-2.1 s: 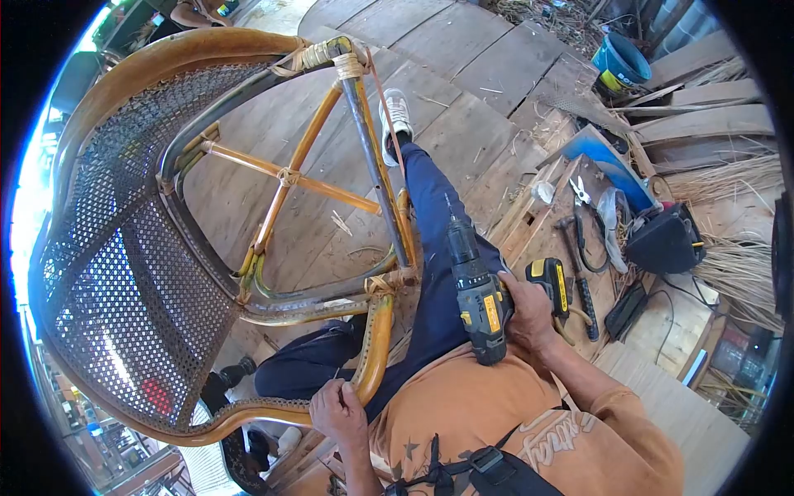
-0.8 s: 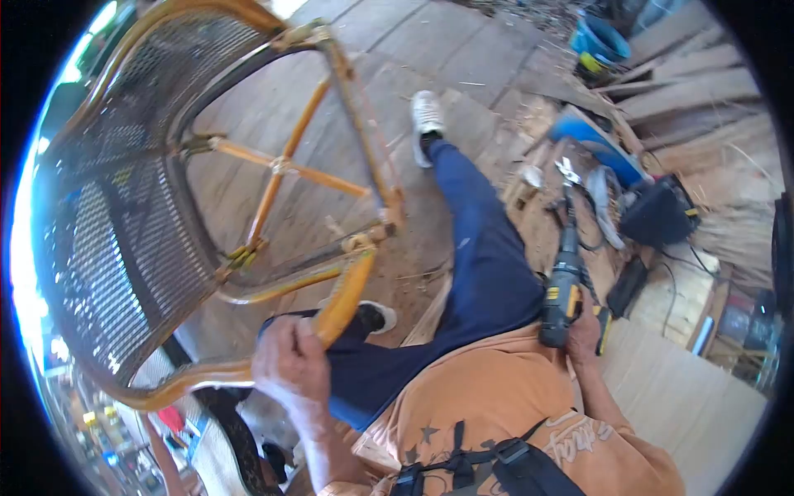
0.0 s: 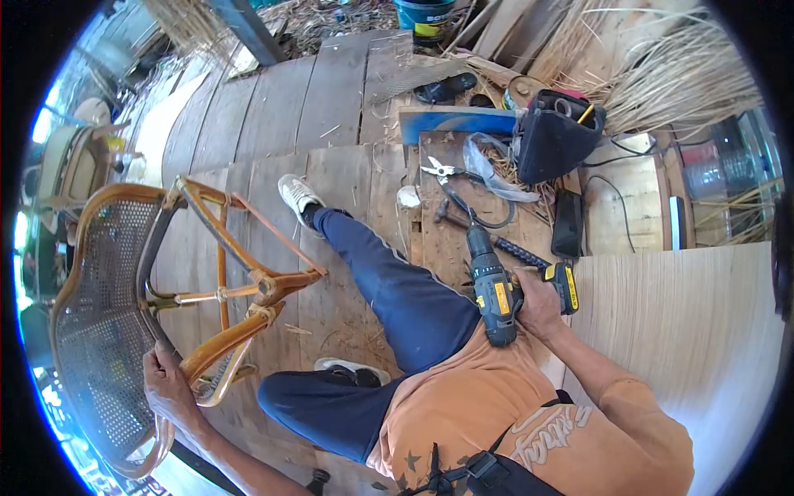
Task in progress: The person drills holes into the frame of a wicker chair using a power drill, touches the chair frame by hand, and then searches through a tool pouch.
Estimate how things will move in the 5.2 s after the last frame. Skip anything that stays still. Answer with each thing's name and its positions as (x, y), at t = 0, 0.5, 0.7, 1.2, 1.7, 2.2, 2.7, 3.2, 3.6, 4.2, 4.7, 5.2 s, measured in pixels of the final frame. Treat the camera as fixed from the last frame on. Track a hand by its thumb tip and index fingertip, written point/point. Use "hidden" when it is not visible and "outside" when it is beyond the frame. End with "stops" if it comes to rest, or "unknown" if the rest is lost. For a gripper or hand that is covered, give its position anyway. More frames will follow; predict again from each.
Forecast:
wicker chair with rattan frame: (161, 316) (160, 295) (160, 287) (159, 285) (158, 286) (159, 273) (159, 277) (156, 285) (146, 314) (140, 328) (139, 324) (139, 311)
black and yellow cordless drill: (502, 295) (513, 288) (514, 286) stops
black tool pouch: (556, 136) (556, 136) (556, 136) (556, 136) (554, 142) (569, 166) (574, 198) (570, 203) (550, 169) (550, 155) (550, 157) (556, 169)
left hand: (157, 344)/(161, 355) (156, 331)/(155, 340) (155, 331)/(153, 340) (151, 327)/(148, 336) (153, 330)/(152, 340) (157, 319)/(152, 333) (156, 322)/(152, 337) (153, 330)/(151, 339) (147, 332)/(151, 342) (141, 335)/(143, 346) (140, 335)/(142, 343) (146, 334)/(147, 341)
right hand: (516, 297)/(519, 268) (523, 299)/(536, 267) (526, 305)/(539, 265) (547, 268)/(559, 237) (567, 141)/(569, 126) (575, 193)/(576, 183) (578, 237)/(578, 230) (577, 240)/(577, 233) (577, 144)/(577, 135) (563, 119)/(561, 113) (568, 124)/(568, 119) (574, 134)/(574, 137)

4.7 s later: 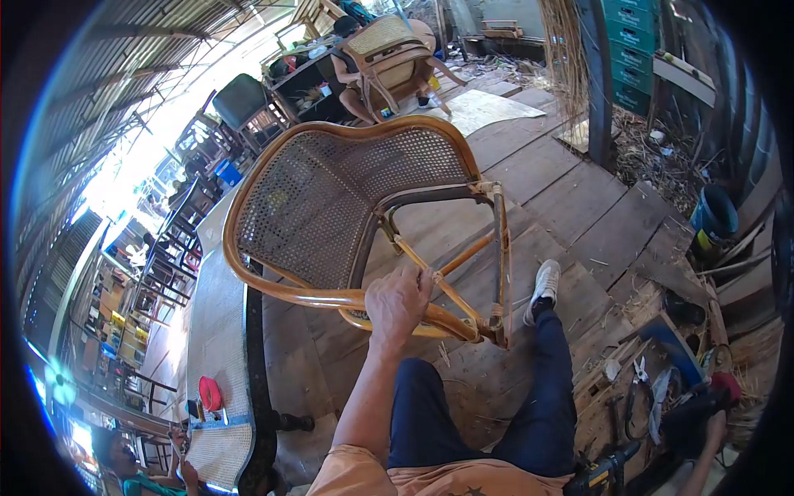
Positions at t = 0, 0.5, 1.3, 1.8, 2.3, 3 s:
wicker chair with rattan frame: (367, 226) (376, 219) (390, 232) stops
black tool pouch: (689, 422) (686, 431) (683, 439) (688, 445) (689, 440) (634, 471)
left hand: (426, 273)/(417, 277) (423, 274)/(415, 276) (588, 350)/(593, 330) (693, 442)/(697, 431) (699, 442)/(699, 425) outside/(626, 493)
right hand: (718, 410)/(720, 406) (714, 421)/(712, 423) (695, 434)/(692, 433) (693, 442)/(696, 434) (696, 445)/(698, 432) (664, 480)/(663, 464)

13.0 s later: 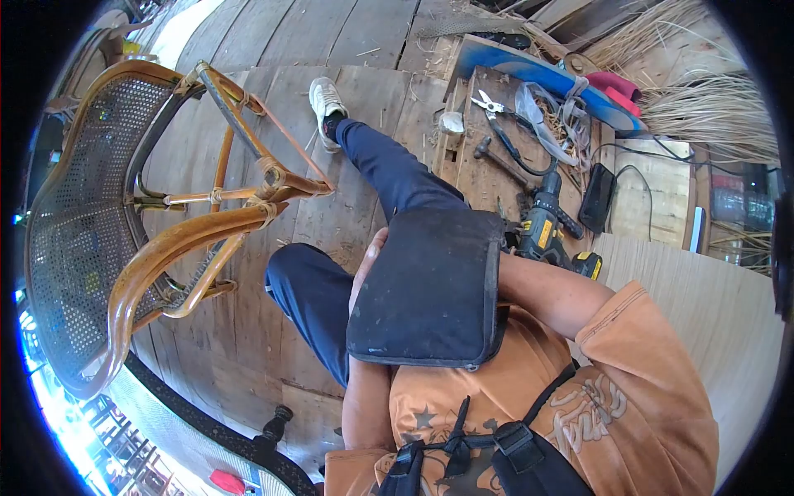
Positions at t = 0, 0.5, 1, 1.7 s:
black tool pouch: (428, 288) (454, 300) (455, 304) (444, 297)
left hand: (379, 247)/(393, 227) (413, 263)/(416, 237) (412, 270)/(416, 249) (409, 268)/(410, 249)

